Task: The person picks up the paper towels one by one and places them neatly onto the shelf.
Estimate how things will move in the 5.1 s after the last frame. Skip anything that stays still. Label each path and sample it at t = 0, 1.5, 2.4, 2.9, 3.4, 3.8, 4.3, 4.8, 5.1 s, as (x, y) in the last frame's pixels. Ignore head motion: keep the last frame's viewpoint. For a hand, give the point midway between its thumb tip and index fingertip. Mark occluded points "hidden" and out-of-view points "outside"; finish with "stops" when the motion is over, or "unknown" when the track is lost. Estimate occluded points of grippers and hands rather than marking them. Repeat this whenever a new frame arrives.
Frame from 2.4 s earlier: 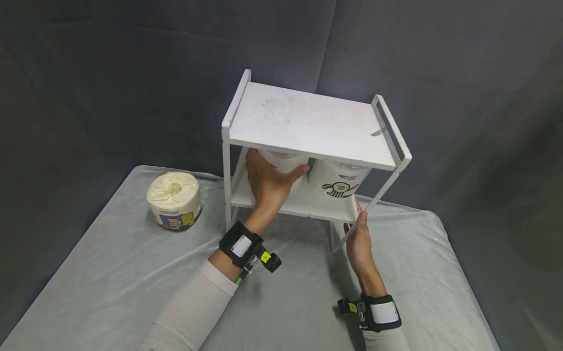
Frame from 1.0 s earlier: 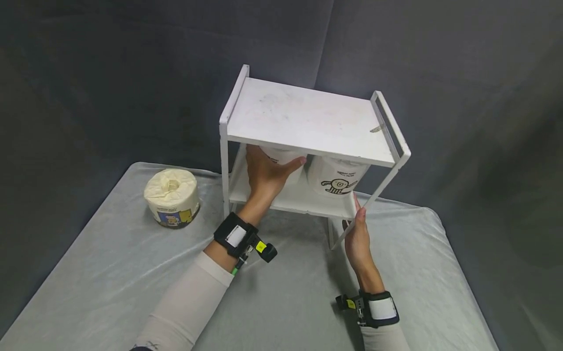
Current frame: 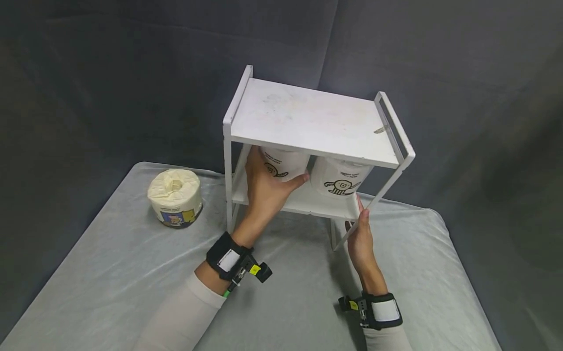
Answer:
left hand: (283, 156) (269, 236) (199, 237) (175, 233) (179, 225) (180, 218) (181, 213) (181, 203) (182, 200)

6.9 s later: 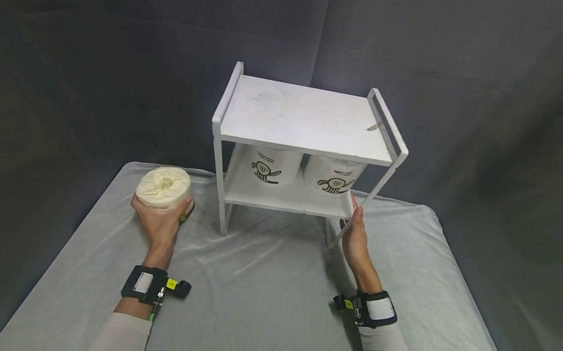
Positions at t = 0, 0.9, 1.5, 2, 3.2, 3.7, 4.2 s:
cream wrapped paper roll with colorful cartoon: (165, 196) (164, 201) (165, 212) (167, 223) (175, 243) (197, 242) (226, 235)
left hand: (174, 191) (172, 195) (173, 207) (175, 219) (184, 241) (203, 239) (228, 233)

